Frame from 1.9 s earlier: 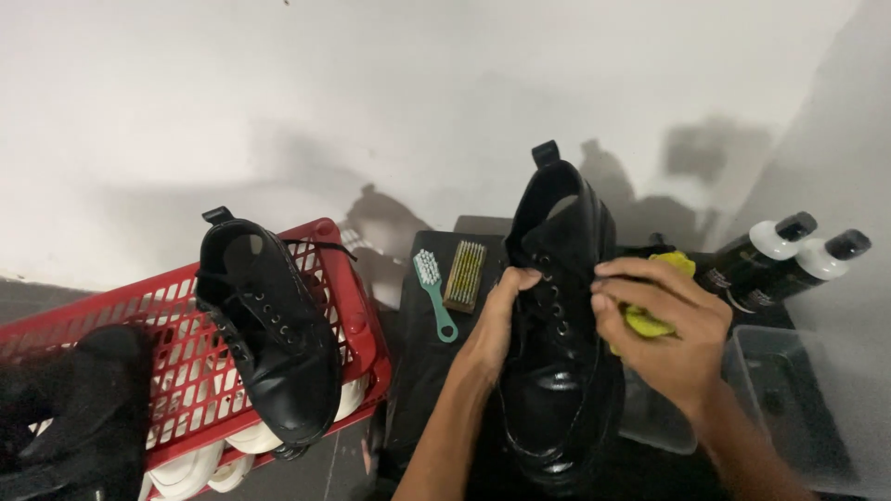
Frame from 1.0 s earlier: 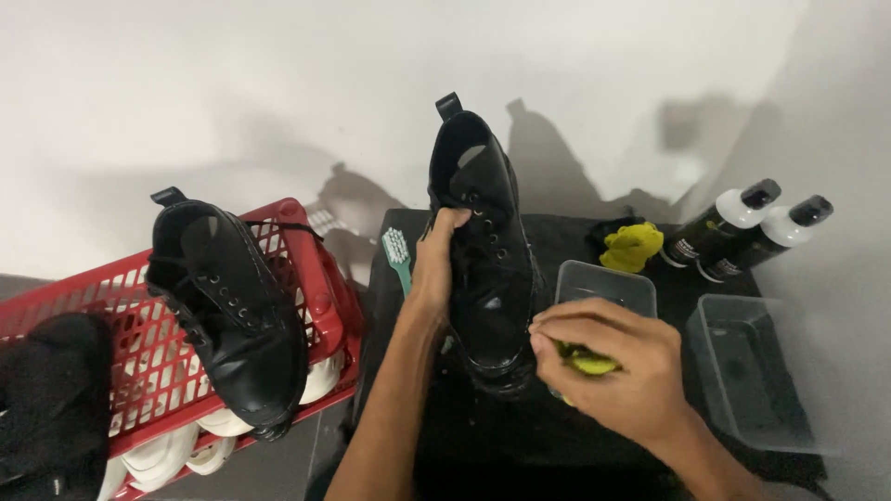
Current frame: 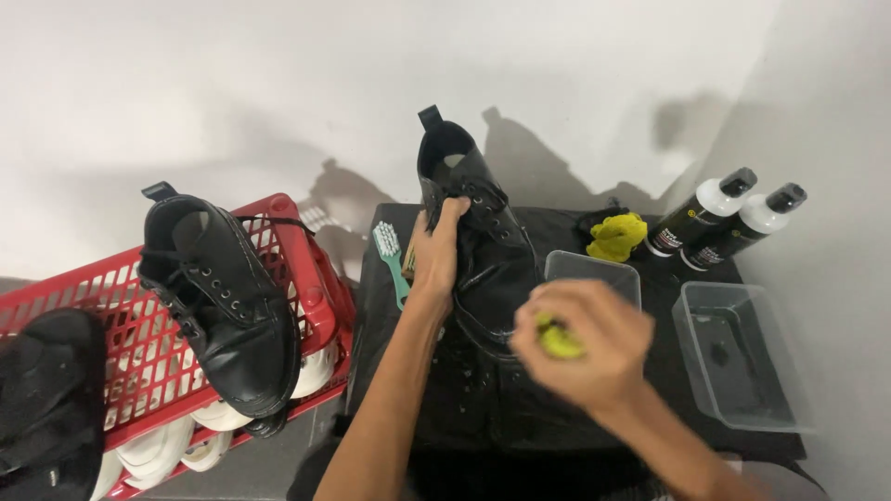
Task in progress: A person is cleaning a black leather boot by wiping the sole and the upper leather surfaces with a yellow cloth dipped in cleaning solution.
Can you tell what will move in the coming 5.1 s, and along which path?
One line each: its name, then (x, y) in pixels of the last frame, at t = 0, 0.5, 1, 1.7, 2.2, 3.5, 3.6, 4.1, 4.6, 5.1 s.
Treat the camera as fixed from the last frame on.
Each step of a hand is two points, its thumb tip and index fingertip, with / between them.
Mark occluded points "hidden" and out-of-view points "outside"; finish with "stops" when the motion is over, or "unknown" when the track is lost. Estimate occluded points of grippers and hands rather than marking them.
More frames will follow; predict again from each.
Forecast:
black leather boot: (482, 242) (469, 236) (469, 236) (455, 232) (473, 249) (474, 244) (470, 245) (485, 251) (498, 247) (495, 236)
yellow and black cloth: (558, 338) (548, 314) (456, 368) (477, 359) (595, 267) (516, 383) (551, 329) (565, 309) (583, 285) (576, 278)
left hand: (484, 188)/(433, 204) (464, 196)/(399, 222) (469, 215)/(384, 210) (485, 226)/(375, 190) (473, 198)/(448, 213) (444, 214)/(467, 224) (444, 216)/(468, 221) (486, 214)/(450, 198) (478, 214)/(486, 218) (506, 207)/(455, 172)
right hand: (529, 305)/(529, 311) (529, 281)/(529, 289) (439, 363)/(443, 370) (454, 340)/(465, 354) (584, 232)/(589, 217) (487, 390)/(486, 387) (522, 323)/(526, 313) (537, 310)/(521, 286) (562, 269)/(547, 250) (535, 257)/(536, 229)

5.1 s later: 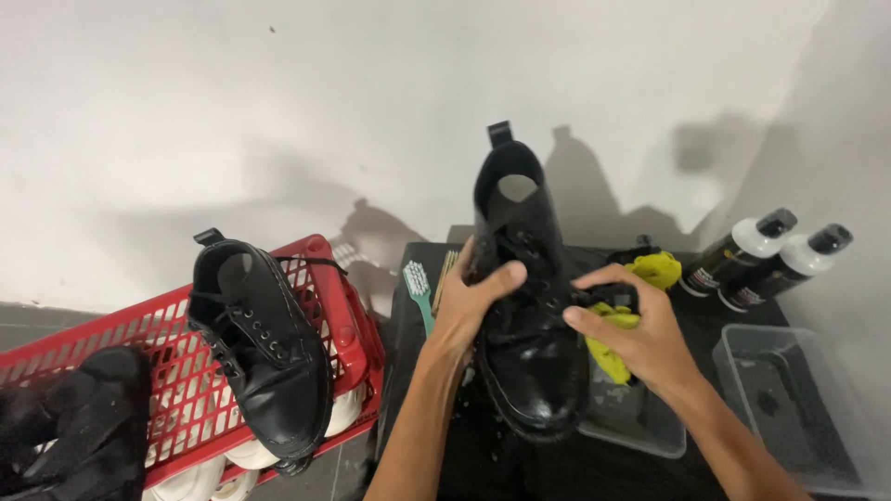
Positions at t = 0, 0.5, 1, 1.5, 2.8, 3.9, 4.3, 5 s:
black leather boot: (526, 285) (538, 284) (526, 280) (523, 305) (524, 314) (524, 314) (532, 329) (530, 332)
yellow and black cloth: (610, 328) (628, 313) (618, 314) (601, 316) (572, 364) (586, 341) (595, 286) (592, 309)
left hand: (539, 261)/(486, 221) (454, 269)/(498, 238) (485, 283)/(485, 237) (518, 279)/(491, 247) (528, 284)/(506, 257) (531, 280)/(510, 257) (552, 306)/(528, 274) (547, 305)/(519, 271)
right hand: (567, 307)/(567, 278) (589, 282)/(585, 269) (605, 277)/(608, 269) (569, 299)/(591, 249) (534, 351)/(528, 333) (561, 318)/(548, 306) (568, 256)/(565, 248) (560, 280)/(551, 270)

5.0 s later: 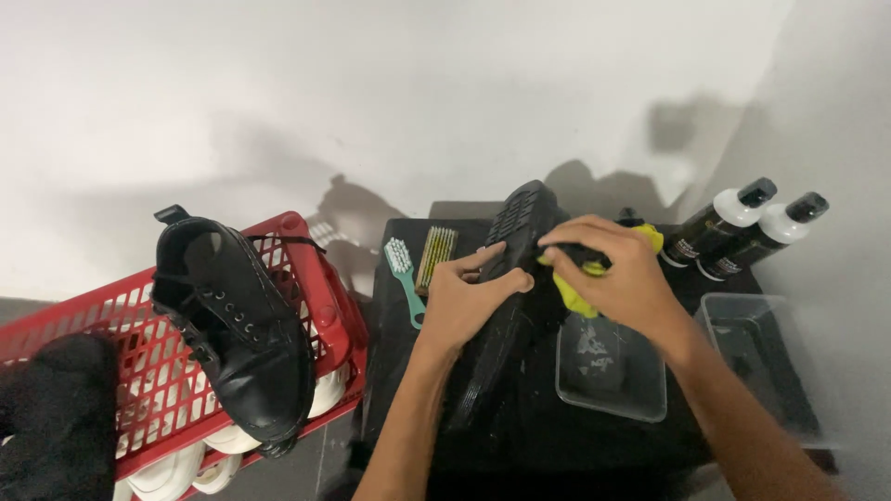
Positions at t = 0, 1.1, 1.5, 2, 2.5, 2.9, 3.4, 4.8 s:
black leather boot: (515, 302) (493, 299) (488, 288) (489, 287) (525, 293) (534, 298) (523, 291) (518, 286)
yellow and black cloth: (578, 277) (521, 286) (495, 421) (488, 464) (582, 256) (608, 222) (634, 220) (601, 347)
left hand: (532, 273)/(503, 241) (492, 246)/(461, 247) (481, 247)/(457, 238) (485, 248)/(464, 239) (548, 278)/(507, 244) (551, 289)/(512, 248) (527, 274)/(496, 242) (454, 247)/(472, 229)
right hand: (546, 248)/(537, 238) (496, 336)/(520, 246) (498, 458)/(463, 406) outside/(461, 456) (562, 272)/(583, 224) (587, 231)/(600, 196) (611, 217)/(661, 163) (562, 322)/(587, 291)

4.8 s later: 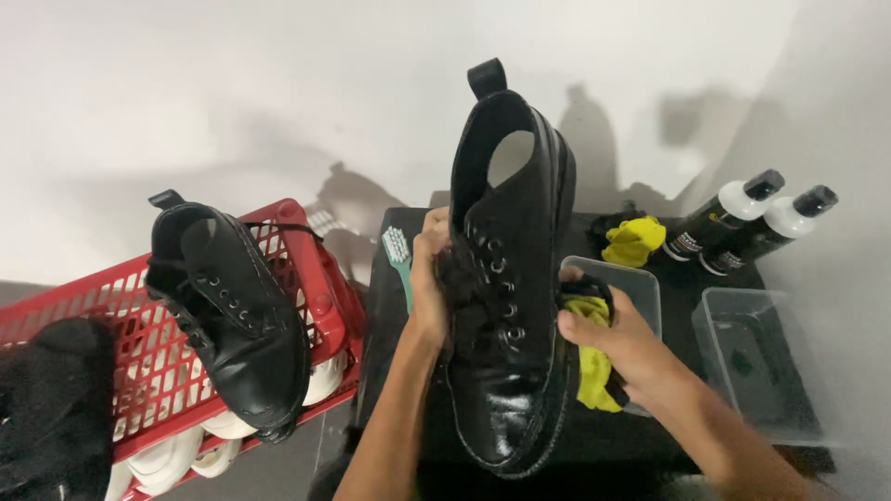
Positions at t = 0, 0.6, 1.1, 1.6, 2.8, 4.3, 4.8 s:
black leather boot: (510, 278) (512, 285) (509, 294) (491, 280) (496, 284) (493, 282) (501, 287)
yellow and black cloth: (593, 341) (604, 324) (613, 285) (620, 305) (614, 345) (613, 339) (623, 286)
left hand: (444, 238)/(464, 219) (466, 218)/(493, 223) (438, 238)/(453, 255) (420, 227)/(431, 250) (448, 222)/(470, 234) (433, 228)/(451, 240) (430, 230)/(449, 246)
right hand: (554, 316)/(581, 284) (563, 289)/(559, 278) (610, 243)/(598, 219) (610, 268)/(583, 249) (576, 322)/(552, 317) (576, 322)/(556, 320) (600, 260)/(583, 247)

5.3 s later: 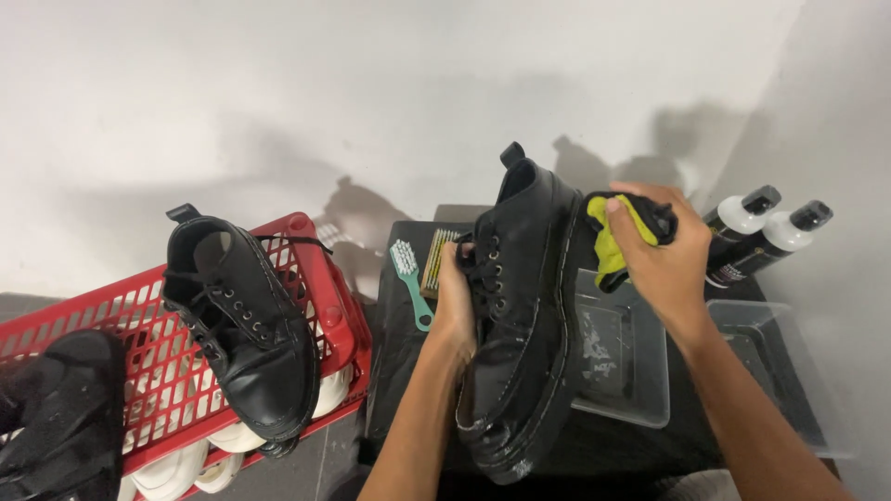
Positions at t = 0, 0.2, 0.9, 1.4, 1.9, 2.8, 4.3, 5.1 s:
black leather boot: (523, 313) (520, 313) (499, 290) (504, 271) (506, 268) (490, 275) (540, 330) (528, 336)
yellow and black cloth: (624, 237) (605, 255) (603, 348) (547, 428) (613, 360) (602, 356) (636, 271) (615, 312)
left hand: (473, 237)/(498, 248) (466, 235)/(493, 246) (438, 234)/(455, 251) (446, 225)/(462, 247) (435, 228)/(451, 252) (425, 236)/(435, 249) (480, 264)/(505, 281) (476, 254)/(481, 280)
right hand: (615, 199)/(614, 183) (580, 226)/(577, 209) (570, 331)/(557, 305) (514, 416)/(511, 397) (579, 327)/(578, 318) (564, 334)/(575, 333) (619, 244)/(609, 242) (580, 289)/(581, 284)

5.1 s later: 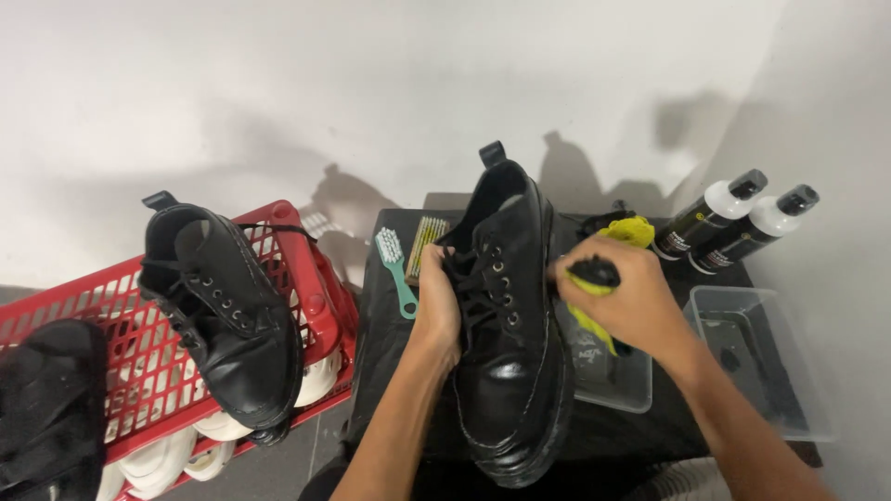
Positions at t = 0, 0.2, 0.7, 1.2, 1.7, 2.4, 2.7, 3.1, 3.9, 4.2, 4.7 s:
black leather boot: (508, 320) (527, 309) (525, 287) (528, 295) (511, 290) (524, 287) (552, 298) (543, 300) (528, 302) stops
yellow and black cloth: (593, 295) (603, 261) (623, 319) (610, 293) (593, 305) (611, 314) (642, 265) (638, 264) (623, 283) (619, 283) (624, 305)
left hand: (454, 238)/(462, 265) (461, 237)/(490, 251) (468, 205)/(499, 236) (483, 223)/(501, 228) (464, 225)/(478, 234) (469, 225)/(478, 217) (496, 221)/(512, 226) (511, 211)/(532, 235) (475, 220)/(493, 245) (479, 222)/(503, 245) (470, 222)/(499, 246)
right hand: (558, 272)/(559, 267) (573, 240)/(572, 236) (576, 297)/(589, 301) (585, 260)/(583, 250) (578, 263)/(569, 260) (631, 237)/(582, 261) (699, 210)/(636, 219) (627, 216)/(622, 216) (604, 242)/(593, 229) (608, 250)/(590, 229) (598, 267)/(581, 249)

